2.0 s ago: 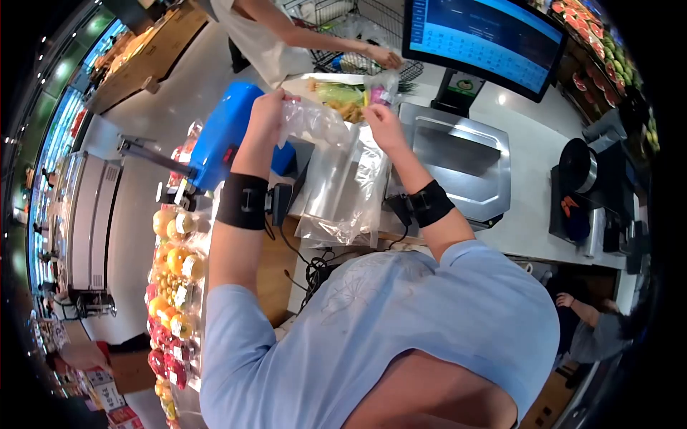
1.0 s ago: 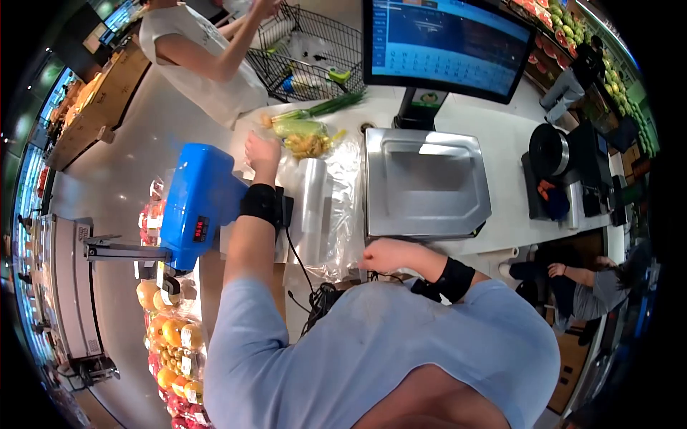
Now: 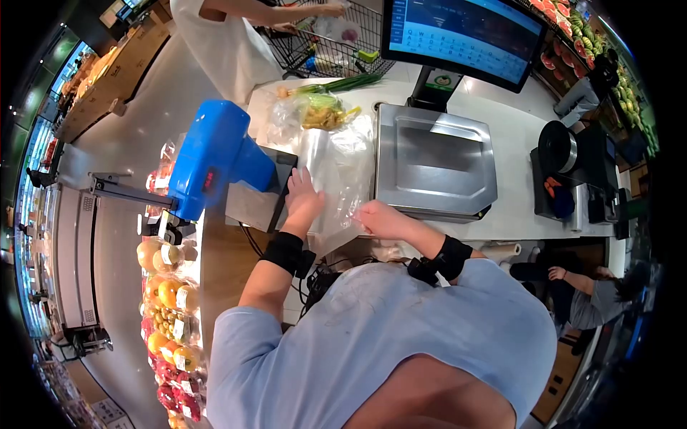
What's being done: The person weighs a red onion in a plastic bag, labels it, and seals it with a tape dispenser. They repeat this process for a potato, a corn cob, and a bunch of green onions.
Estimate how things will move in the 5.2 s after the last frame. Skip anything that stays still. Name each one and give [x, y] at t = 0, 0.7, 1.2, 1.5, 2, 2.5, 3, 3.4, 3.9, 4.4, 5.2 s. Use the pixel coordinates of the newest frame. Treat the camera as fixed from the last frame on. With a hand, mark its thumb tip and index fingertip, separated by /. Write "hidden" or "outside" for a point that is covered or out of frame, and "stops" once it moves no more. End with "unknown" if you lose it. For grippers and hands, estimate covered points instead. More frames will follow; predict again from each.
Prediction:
yellow mesh bag of ginger: [323, 116] [323, 116] [313, 116] [313, 118] [311, 99] [447, 149] [462, 164] [472, 164] [472, 164] [467, 159] [459, 151]
clear plastic produce bag: [341, 198] [349, 193] [266, 204] [276, 240] [280, 255] [292, 233] [263, 214] [325, 222] [319, 211] [315, 217] [318, 208]
left hand: [321, 191]/[304, 166] [311, 209]/[310, 203] [230, 224]/[205, 209] [252, 256]/[233, 235] [253, 251]/[254, 261] [273, 218]/[265, 216] [228, 213]/[226, 204] [307, 185]/[318, 198] [273, 187]/[264, 215] [290, 185]/[284, 207] [300, 178]/[293, 181]
right hand: [351, 215]/[363, 227] [390, 198]/[406, 198] [325, 111]/[327, 108] [323, 123]/[326, 109] [316, 110]/[323, 109] [451, 152]/[450, 152] [474, 158]/[482, 148] [336, 217]/[339, 206] [389, 111]/[396, 99] [411, 27]/[420, 13] [449, 166]/[464, 142]

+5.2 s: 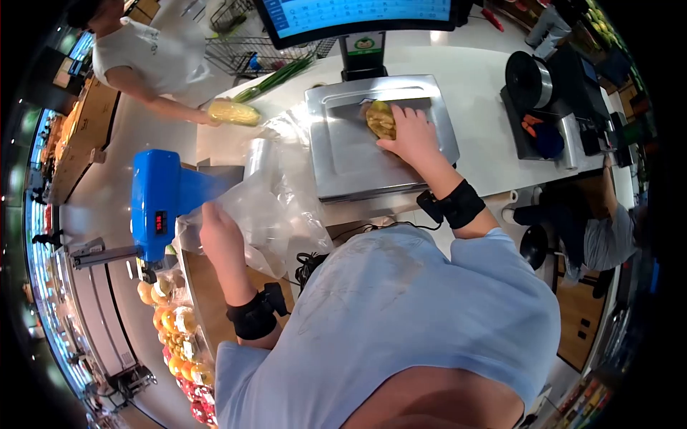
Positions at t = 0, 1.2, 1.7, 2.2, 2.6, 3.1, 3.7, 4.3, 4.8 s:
yellow mesh bag of ginger: [382, 121] [242, 229] [273, 220] [298, 226] [287, 227] [278, 213] [258, 255] [252, 286] [207, 261]
clear plastic produce bag: [255, 220] [220, 231] [248, 216] [283, 223] [278, 218] [243, 220] [191, 273] [197, 306] [183, 280]
white price label: hidden hidden hidden [452, 188] [448, 192] [318, 186] [219, 232] [223, 289] [203, 275]
left hand: [219, 203]/[218, 206] [155, 207]/[169, 208] [181, 188]/[185, 187] [273, 228]/[255, 212] [254, 213]/[250, 216] [170, 211]/[183, 212] [109, 294]/[118, 301] [106, 322]/[125, 340] [132, 314]/[140, 309]
right hand: [384, 138]/[396, 106] [276, 222]/[277, 201] [368, 134]/[365, 122] [453, 186]/[458, 178] [459, 180]/[458, 179] [327, 174]/[326, 164] [228, 250]/[211, 214] [191, 211]/[194, 191] [245, 129]/[240, 102]

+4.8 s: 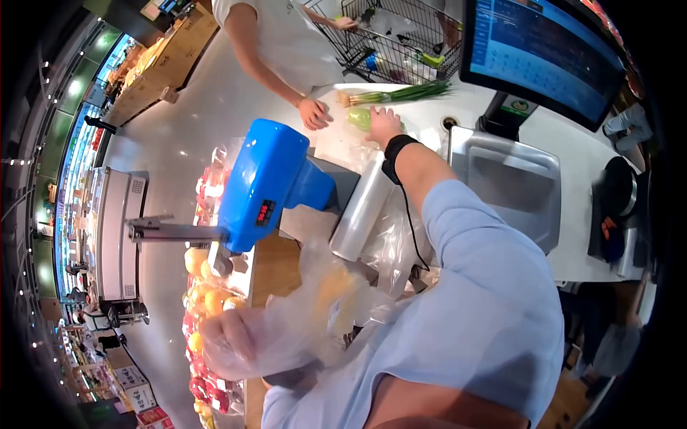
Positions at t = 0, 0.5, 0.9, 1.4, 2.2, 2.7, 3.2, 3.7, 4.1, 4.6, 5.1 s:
yellow mesh bag of ginger: [337, 292] [328, 289] [400, 289] [417, 312] [423, 308] [413, 301] [416, 306] [412, 320] [416, 319] [419, 317] [423, 316]
clear plastic produce bag: [306, 311] [289, 301] [356, 295] [374, 320] [389, 306] [381, 296] [383, 300] [383, 318] [388, 317] stops
wrapped corn cob: [363, 118] [390, 128] [523, 198] [531, 205] [531, 231] [520, 240] [535, 254] stops
white price label: [352, 321] [318, 293] hidden hidden hidden hidden hidden hidden hidden hidden hidden
left hand: [216, 331]/[233, 332] [231, 305]/[227, 301] [280, 281]/[292, 292] [302, 300]/[308, 307] [329, 275]/[339, 287] [326, 267]/[335, 273] [331, 271]/[340, 277] [319, 295]/[331, 300] [328, 290]/[337, 300] [326, 293]/[338, 295] [327, 293]/[340, 301]
right hand: [370, 135]/[374, 105] [379, 127]/[383, 130] [533, 199]/[522, 185] [534, 213]/[538, 185] [538, 211]/[546, 194] [509, 243]/[522, 216] [524, 102]/[531, 89] [525, 101]/[535, 83] [541, 108]/[550, 95] [545, 103]/[552, 92] [541, 111]/[549, 104]

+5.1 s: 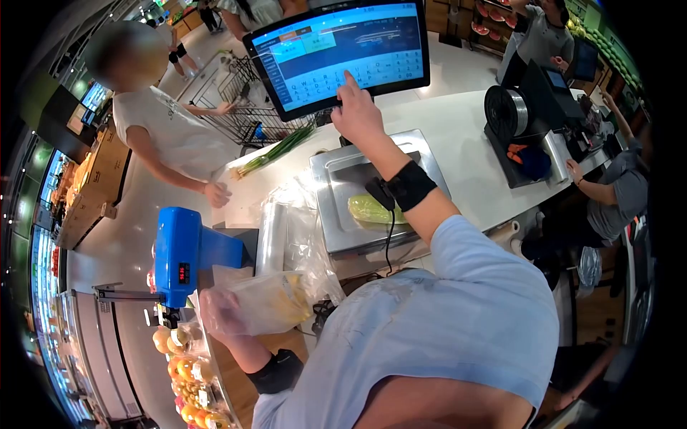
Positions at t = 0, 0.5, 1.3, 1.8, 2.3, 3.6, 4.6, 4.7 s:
yellow mesh bag of ginger: [294, 300] [287, 291] [301, 270] hidden hidden [290, 278] [303, 255] [305, 253]
clear plastic produce bag: [265, 305] [256, 288] [289, 266] [285, 269] [289, 280] [285, 274] [306, 276] [291, 243]
wrapped corn cob: [379, 210] [379, 210] [358, 211] [304, 266] [291, 272] [272, 254] [301, 238] [304, 236]
left hand: [204, 293]/[222, 302] [195, 269]/[209, 273] [261, 259]/[238, 254] [245, 244]/[265, 242] [256, 230]/[267, 237] [243, 239]/[258, 232] [277, 242]/[279, 234] [257, 228]/[267, 226]
right hand: [341, 106]/[344, 95] [405, 166]/[408, 146] [378, 220]/[370, 189] [286, 261]/[290, 260] [300, 259]/[278, 253] [267, 232]/[268, 241] [276, 265]/[271, 260] [357, 239]/[349, 234]

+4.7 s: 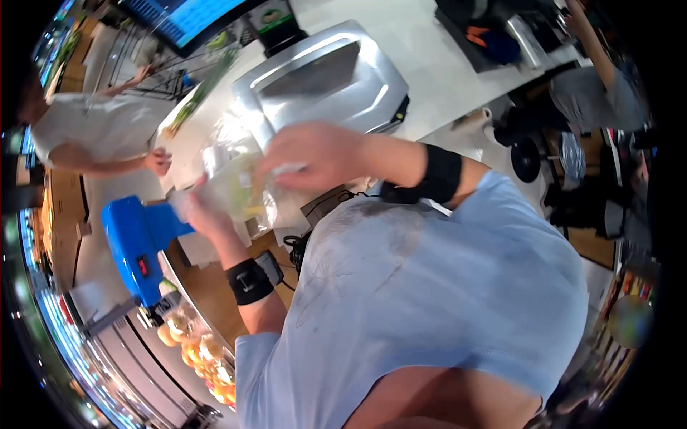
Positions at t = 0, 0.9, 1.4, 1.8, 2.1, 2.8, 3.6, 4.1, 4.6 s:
yellow mesh bag of ginger: [251, 193] [247, 180] [241, 204] [234, 251] [228, 271] [255, 307] [198, 336] [182, 327] [179, 323]
clear plastic produce bag: [233, 188] [210, 189] [197, 217] [181, 245] [174, 257] [242, 294] [202, 329] [190, 326] [185, 323]
wrapped corn cob: [238, 177] [219, 169] [204, 188] [185, 210] [178, 222] [238, 294] hidden hidden hidden
white price label: hidden [204, 181] [192, 213] [183, 238] [184, 261] [226, 284] [189, 329] hidden hidden
white price label: hidden [407, 129] [301, 136] [219, 209] [217, 227] [257, 279] [203, 333] [193, 326] [194, 323]
left hand: [191, 186]/[201, 180] [117, 206]/[136, 215] [86, 250]/[114, 259] [65, 316]/[97, 309] [67, 342]/[94, 335] [149, 293]/[133, 293] [162, 330]/[159, 335] [142, 319]/[146, 329] [142, 317]/[148, 327]
right hand: [290, 166]/[278, 162] [410, 110]/[410, 110] [304, 99]/[291, 93] [221, 217]/[209, 180] [216, 238]/[175, 159] [181, 299]/[194, 306] [167, 323]/[168, 320] [162, 310]/[163, 307] [162, 308]/[164, 308]

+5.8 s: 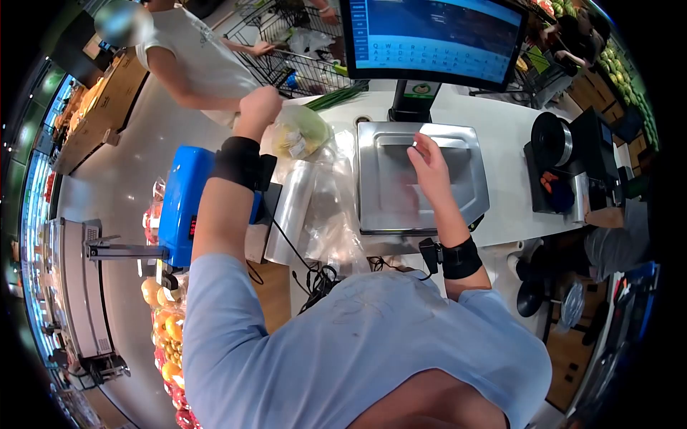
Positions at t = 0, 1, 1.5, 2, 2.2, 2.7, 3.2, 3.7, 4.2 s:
clear plastic produce bag: [297, 133] [278, 121] [278, 121] [278, 121] [278, 121] hidden hidden hidden hidden
wrapped corn cob: [307, 125] [282, 126] hidden hidden hidden hidden hidden hidden hidden
bunch of green onions: [327, 101] [321, 105] [273, 45] [302, 52] [416, 127] [466, 188] stops
left hand: [280, 99]/[272, 101] [314, 102]/[314, 103] [266, 55]/[261, 51] [309, 23]/[303, 27] [407, 86]/[409, 106] [442, 203]/[438, 182] [430, 187]/[441, 166] [434, 96]/[433, 83] [412, 48]/[405, 30]
right hand: [409, 147]/[417, 132] [493, 188]/[496, 179] [483, 186]/[484, 177] [450, 186]/[446, 172] [417, 200]/[422, 180] [478, 194]/[469, 190] [522, 175]/[519, 170] [496, 226]/[496, 234] [500, 230]/[499, 236]

